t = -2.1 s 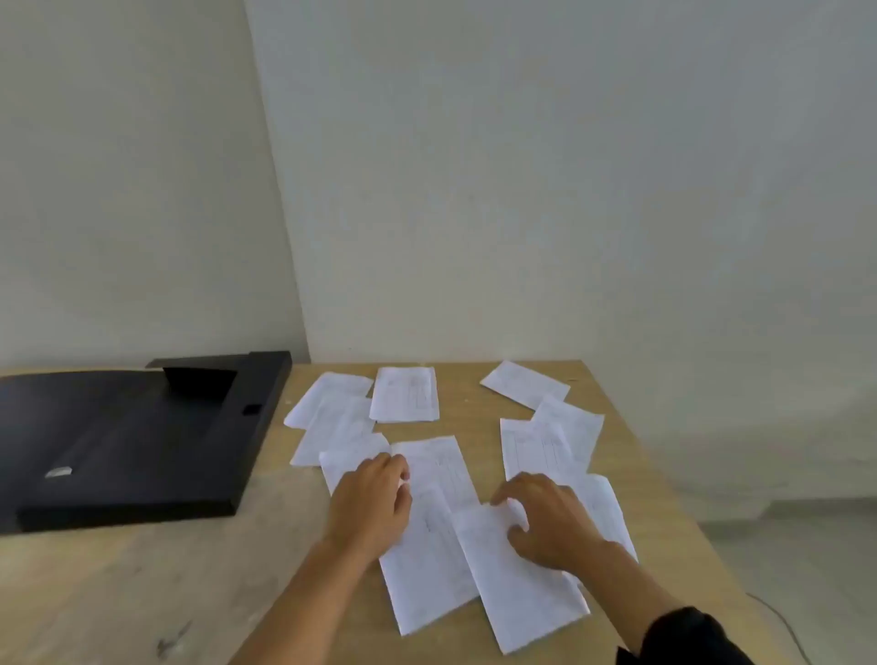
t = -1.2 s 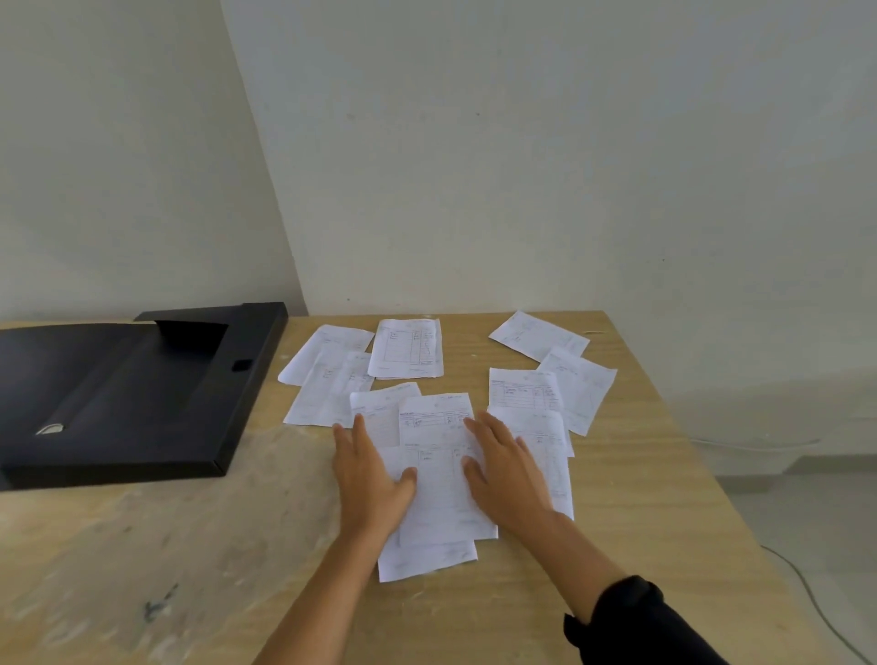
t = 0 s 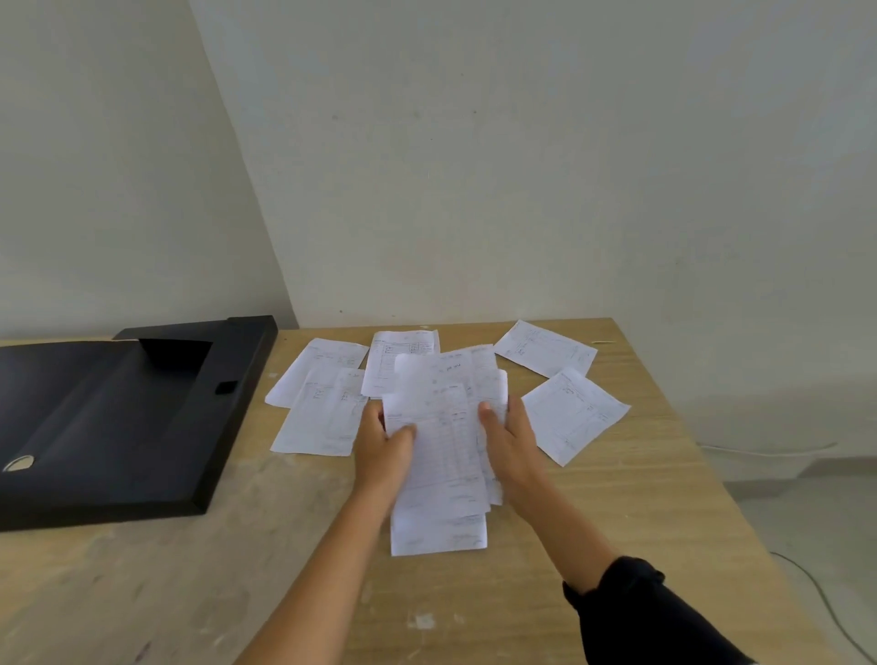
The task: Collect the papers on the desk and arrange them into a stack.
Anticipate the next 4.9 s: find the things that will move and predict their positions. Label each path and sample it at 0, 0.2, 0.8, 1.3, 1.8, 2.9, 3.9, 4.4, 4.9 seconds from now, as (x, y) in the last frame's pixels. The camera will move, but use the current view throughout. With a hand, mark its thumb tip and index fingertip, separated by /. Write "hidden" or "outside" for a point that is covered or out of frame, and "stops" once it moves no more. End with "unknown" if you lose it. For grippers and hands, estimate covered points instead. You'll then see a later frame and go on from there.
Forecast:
stack of white papers: (443, 450) (459, 449) (424, 428) (432, 412) (448, 401) (391, 372) (370, 375) (358, 315) (364, 349)
white paper slip: (571, 414) (571, 414) (505, 395) (483, 383) hidden hidden hidden hidden hidden
white paper slip: (545, 350) (545, 350) (545, 350) (496, 352) (483, 351) hidden hidden hidden hidden
white paper slip: (311, 369) (311, 369) (311, 369) (311, 369) (311, 369) (330, 357) hidden hidden hidden
left hand: (411, 424)/(404, 409) (434, 420)/(417, 400) (396, 402)/(387, 382) (407, 387)/(391, 366) (422, 379)/(402, 362) (326, 380)/(327, 359) (331, 353)/(334, 352) (339, 322)/(331, 296) (350, 365)/(335, 330)
right hand: (483, 402)/(479, 407) (500, 388)/(492, 408) (516, 406)/(536, 367) (495, 370)/(530, 351) (466, 369)/(491, 362) (402, 361)/(425, 343) (385, 351)/(402, 340) (388, 322)/(389, 292) (390, 363)/(395, 318)

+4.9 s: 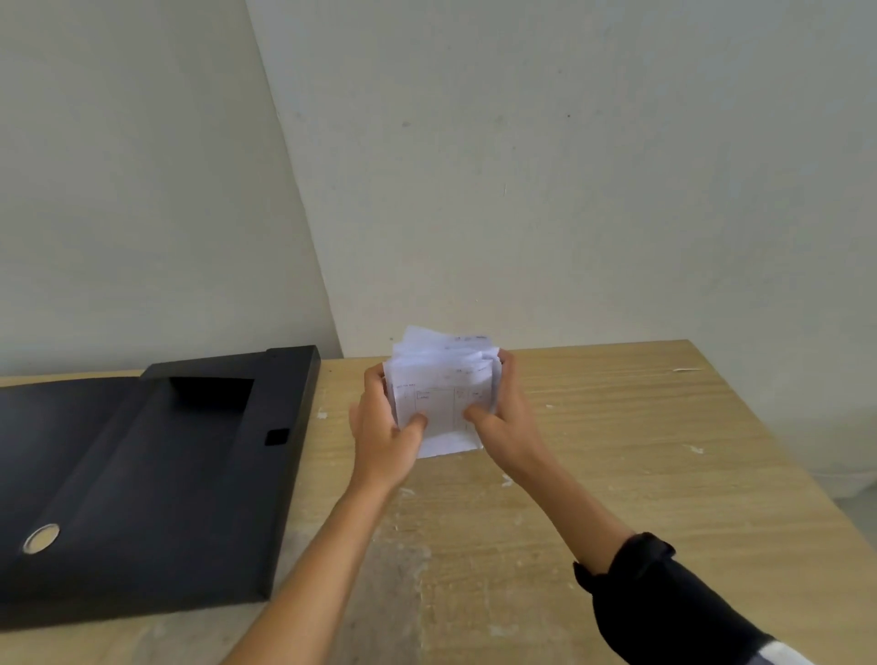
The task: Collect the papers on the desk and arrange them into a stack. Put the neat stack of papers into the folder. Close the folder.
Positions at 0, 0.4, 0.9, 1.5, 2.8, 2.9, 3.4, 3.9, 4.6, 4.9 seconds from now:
stack of white papers: (443, 395) (437, 405) (436, 401) (441, 400) (155, 439) (151, 440) (173, 453) (209, 449) (178, 467) (178, 467)
left hand: (426, 413)/(412, 375) (426, 415)/(415, 376) (419, 401)/(424, 374) (409, 402)/(419, 394) (140, 442)/(153, 422) (138, 448)/(148, 427) (160, 454)/(160, 435) (228, 446)/(218, 435) outside (5, 579)/outside
right hand: (473, 410)/(477, 357) (467, 413)/(468, 365) (479, 393)/(444, 342) (472, 410)/(466, 397) (222, 434)/(236, 416) (227, 439)/(244, 415) (258, 450)/(267, 423) (257, 449)/(268, 425) (131, 561)/(151, 527) (133, 562)/(152, 528)

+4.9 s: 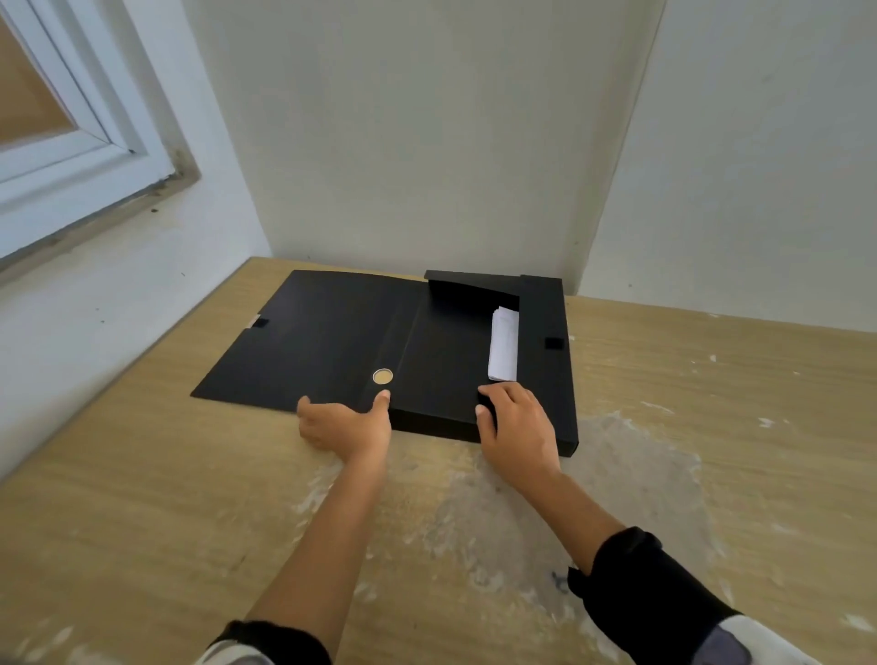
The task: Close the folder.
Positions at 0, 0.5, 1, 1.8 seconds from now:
black box folder: (449, 359) (459, 352) (487, 347) (481, 355)
left hand: (384, 393)/(307, 400) (379, 394)/(369, 368) (382, 412)/(403, 374) (425, 390)/(432, 365)
right hand: (481, 401)/(482, 384) (503, 389)/(497, 366) (578, 308)/(566, 298) (534, 359)/(544, 333)

